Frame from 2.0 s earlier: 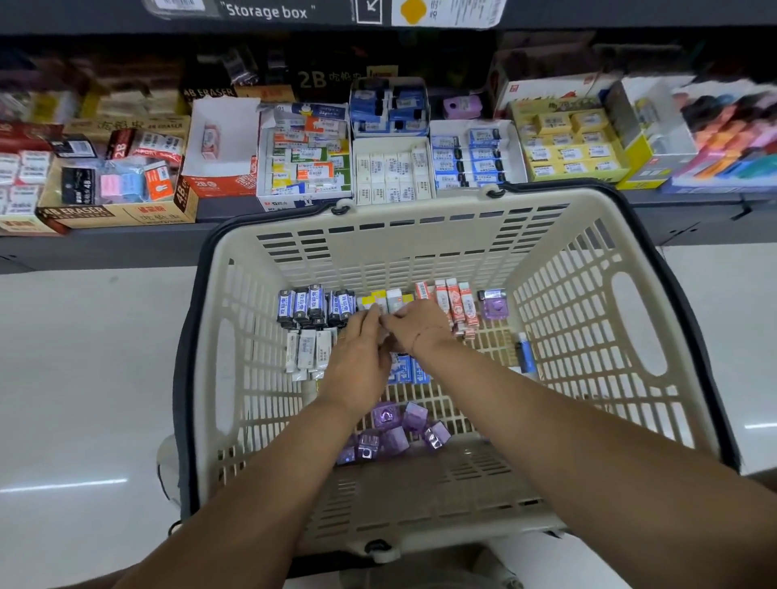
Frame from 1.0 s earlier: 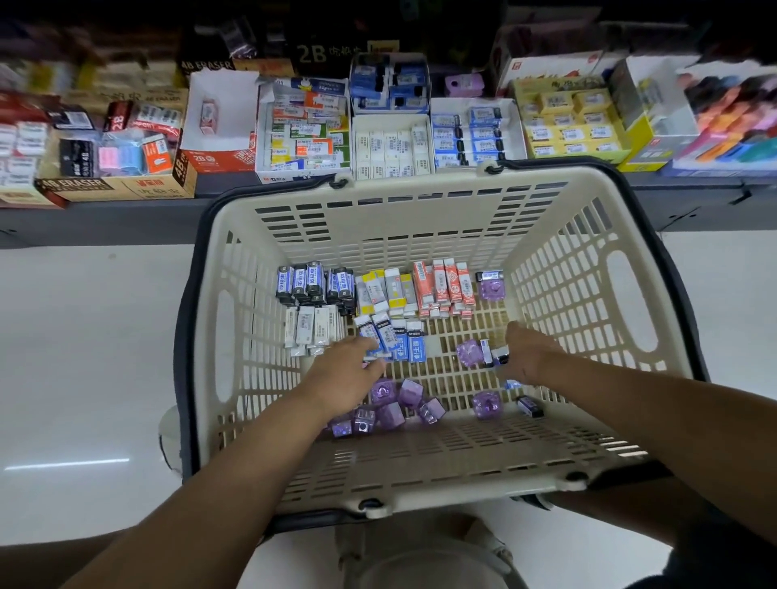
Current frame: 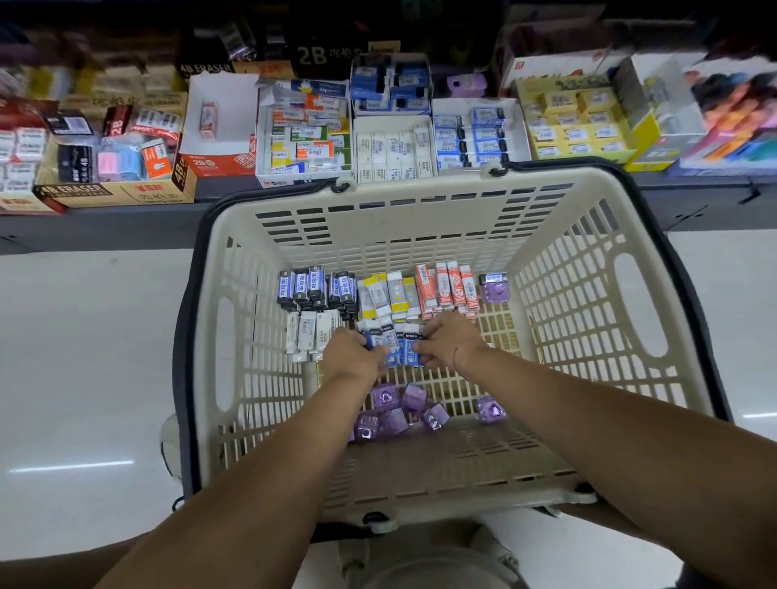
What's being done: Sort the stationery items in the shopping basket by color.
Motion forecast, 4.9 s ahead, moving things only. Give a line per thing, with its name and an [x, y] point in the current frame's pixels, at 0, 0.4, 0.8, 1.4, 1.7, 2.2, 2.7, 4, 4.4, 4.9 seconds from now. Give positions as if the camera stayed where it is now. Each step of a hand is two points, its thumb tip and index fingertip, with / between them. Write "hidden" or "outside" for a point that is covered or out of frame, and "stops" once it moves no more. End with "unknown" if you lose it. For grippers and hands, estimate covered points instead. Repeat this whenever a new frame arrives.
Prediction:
black-sleeved eraser: [491, 355] [491, 355] [495, 352] [339, 289] [346, 281] [339, 278] [330, 284] stops
black-sleeved eraser: [494, 278] [494, 278] [494, 278] [494, 278] [492, 280] [491, 283] [447, 281] [351, 290] stops
purple pencil sharpener: [495, 293] [495, 293] [495, 293] [495, 293] [495, 293] [495, 293] hidden [490, 318] [493, 366] [439, 393]
left hand: [386, 348]/[367, 342] [377, 341]/[365, 342] [388, 334]/[377, 340] [352, 305]/[340, 298] [350, 290]/[356, 300] [344, 288]/[353, 292] [334, 277]/[341, 286] [230, 236]/[228, 254] stops
right hand: [419, 349]/[423, 339] [496, 359]/[501, 351] [508, 356]/[512, 358] [397, 286]/[395, 281] [496, 298]/[496, 280] [510, 296]/[515, 288] [445, 291]/[457, 298] [494, 330]/[504, 311] [495, 378]/[491, 360] [453, 392]/[441, 361]

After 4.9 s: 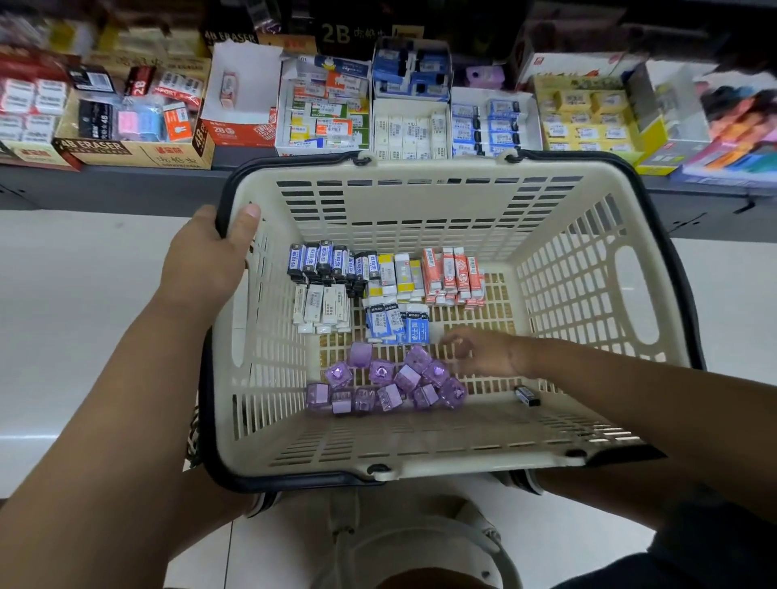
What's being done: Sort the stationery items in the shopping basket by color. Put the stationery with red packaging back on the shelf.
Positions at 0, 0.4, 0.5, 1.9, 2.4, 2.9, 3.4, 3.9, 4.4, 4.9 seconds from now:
beige shopping basket: [437, 323] [442, 322] [442, 322] [447, 326] [448, 325] [448, 326] [450, 328] [451, 190] stops
black-sleeved eraser: [527, 396] [530, 397] [512, 377] [374, 267] [374, 267] [374, 267] [374, 267] [374, 267] [374, 267] hidden
bunch of red and white erasers: [458, 273] [458, 273] [458, 273] [458, 273] [444, 258] [450, 262] [469, 264] [422, 166] outside hidden
left hand: [251, 198]/[245, 221] [253, 198]/[246, 219] [252, 198]/[247, 218] [252, 197]/[250, 216] [252, 197]/[250, 220] [251, 196]/[250, 218] [235, 194]/[225, 193] [443, 140]/[458, 162] outside outside
right hand: [451, 371]/[441, 343] [517, 400]/[520, 389] [508, 377]/[508, 366] [413, 263]/[476, 260] [417, 268]/[481, 260] [431, 271]/[480, 261] [441, 277]/[467, 280] [373, 209]/[409, 187] outside outside

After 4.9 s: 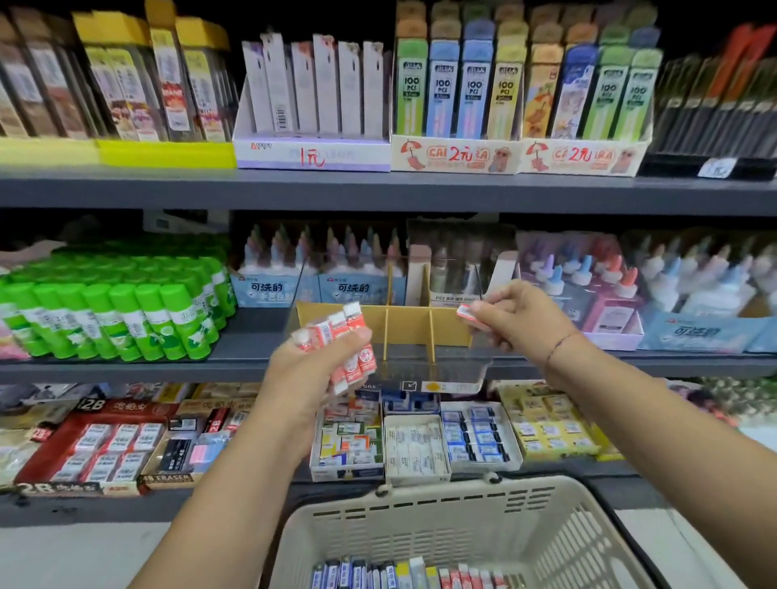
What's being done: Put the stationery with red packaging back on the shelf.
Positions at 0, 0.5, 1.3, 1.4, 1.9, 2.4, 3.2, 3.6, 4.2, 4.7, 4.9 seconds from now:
bunch of red and white erasers: [339, 347] [334, 363] [338, 376] [342, 374] [352, 365] [347, 348] [332, 341] [336, 341] [336, 346] [332, 345] [330, 349]
red and white eraser: [474, 318] [438, 285] hidden hidden hidden hidden hidden hidden [437, 293] stops
red and white eraser: hidden hidden hidden hidden [376, 356] [382, 336] [442, 295] [444, 295] hidden hidden hidden
red and white eraser: hidden hidden hidden hidden hidden hidden [351, 330] [357, 329] [358, 327] [459, 287] [452, 290]
left hand: [376, 337]/[359, 326] [364, 359]/[352, 346] [360, 373]/[365, 362] [366, 368]/[370, 360] [380, 358]/[379, 354] [378, 332]/[375, 331] [359, 327]/[357, 327] [360, 326]/[357, 324] [364, 329]/[361, 326] [358, 322]/[360, 327] [357, 325]/[360, 330]
right hand: [469, 304]/[482, 302] [444, 273]/[439, 264] [454, 280]/[442, 276] [450, 270]/[439, 260] [383, 303]/[384, 308] [368, 312]/[365, 308] [442, 274]/[441, 271] [452, 274]/[450, 278] [360, 349]/[370, 336] [463, 275]/[453, 269] [455, 278]/[440, 272]

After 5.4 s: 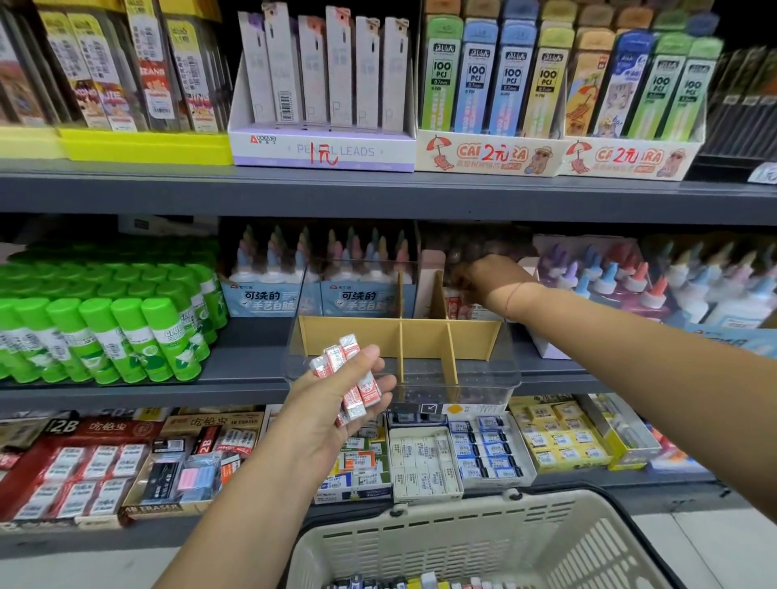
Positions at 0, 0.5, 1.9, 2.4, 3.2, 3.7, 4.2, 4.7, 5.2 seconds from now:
bunch of red and white erasers: [347, 378] [351, 379] [350, 377] [351, 376] [358, 377] [366, 386] [365, 375] stops
red and white eraser: hidden hidden [503, 296] [481, 294] hidden hidden hidden hidden hidden
red and white eraser: hidden hidden hidden hidden [373, 367] [396, 375] [487, 291] [459, 302] [457, 306]
left hand: [379, 353]/[377, 355] [383, 356]/[381, 356] [374, 343]/[382, 361] [376, 343]/[381, 358] [385, 349]/[391, 349] [397, 355]/[403, 359] [379, 354]/[395, 353] [389, 355]/[400, 355] [387, 354]/[397, 355]
right hand: [471, 280]/[451, 275] [480, 287]/[470, 289] [496, 276]/[504, 272] [484, 274]/[486, 268] [434, 290]/[437, 285] [393, 375]/[384, 344] [488, 275]/[485, 263] [461, 296]/[452, 290] [457, 293]/[458, 299]

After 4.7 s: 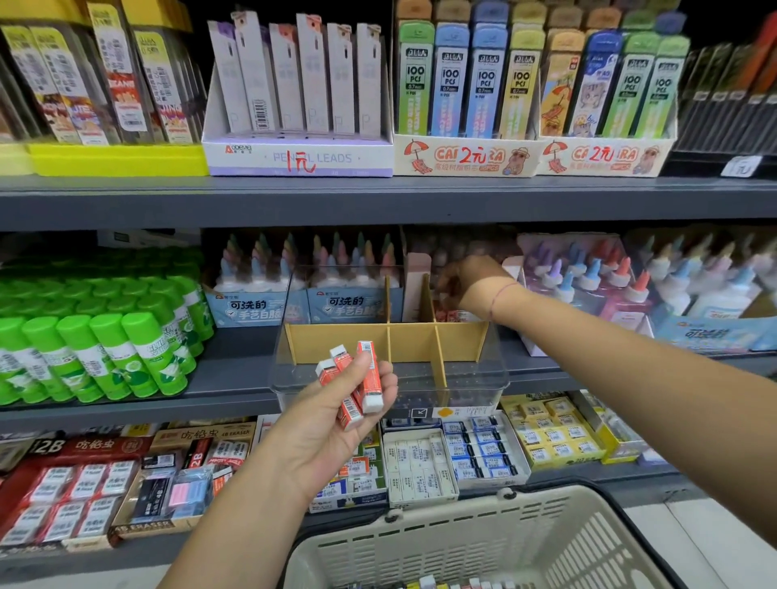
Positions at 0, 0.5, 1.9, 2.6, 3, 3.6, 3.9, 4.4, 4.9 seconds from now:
bunch of red and white erasers: [352, 383] [349, 382] [346, 380] [342, 378] [344, 378] [344, 380] [345, 380] [337, 379] [328, 379]
red and white eraser: [370, 375] [368, 376] [364, 374] [362, 372] [362, 373] [364, 374] [364, 375] [364, 357] [482, 287]
left hand: [374, 361]/[387, 360] [373, 361]/[383, 361] [370, 359]/[380, 358] [366, 358]/[377, 357] [366, 360]/[377, 358] [367, 361]/[378, 361] [366, 361]/[380, 360] [363, 354]/[381, 347] [337, 343]/[367, 345]
right hand: [448, 298]/[439, 292] [444, 294]/[445, 301] [405, 331]/[437, 318] [472, 302]/[460, 298] [478, 289]/[465, 279] [470, 286]/[463, 285] [460, 281]/[461, 280] [355, 385]/[370, 366] [489, 269]/[480, 256]

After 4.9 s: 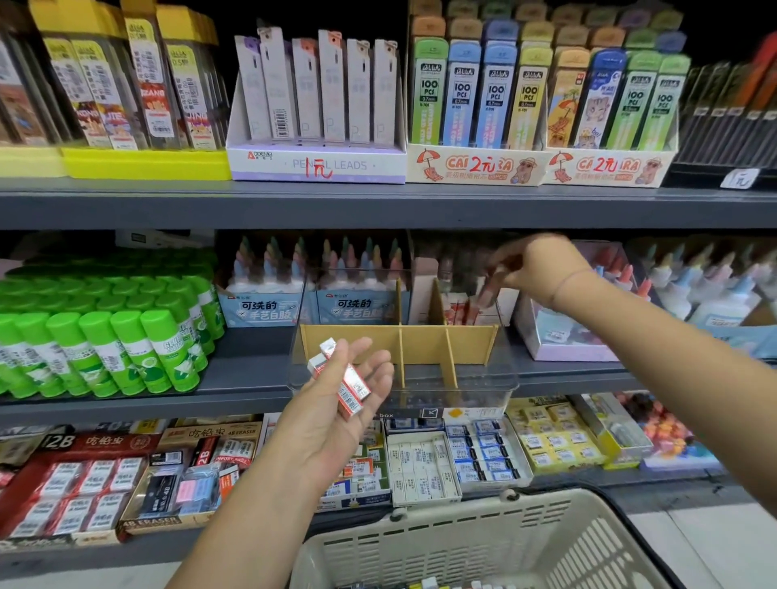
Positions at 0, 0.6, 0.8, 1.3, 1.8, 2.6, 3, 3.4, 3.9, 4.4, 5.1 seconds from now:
bunch of red and white erasers: [340, 376] [348, 380] [357, 380] [376, 403] [365, 405] [368, 407] [369, 407] [368, 407] [366, 405] stops
red and white eraser: [488, 291] [458, 308] [458, 308] hidden hidden hidden hidden hidden hidden hidden hidden
red and white eraser: hidden [355, 370] [365, 370] [396, 379] [488, 296] [458, 311] [456, 310] [454, 311] hidden hidden hidden
left hand: [350, 342]/[378, 345] [374, 350]/[390, 348] [386, 368]/[399, 353] [416, 381]/[426, 373] [403, 372]/[412, 382] [404, 374]/[411, 388] [406, 376]/[410, 390] [406, 375]/[410, 389] stops
right hand: [496, 273]/[487, 261] [464, 296]/[459, 296] [468, 293]/[460, 291] [398, 369]/[390, 363] [491, 283]/[500, 284] [466, 297]/[462, 292] [457, 310]/[454, 304] [458, 301]/[452, 302] [430, 308]/[453, 336] [417, 316]/[447, 345] [425, 341]/[446, 320]

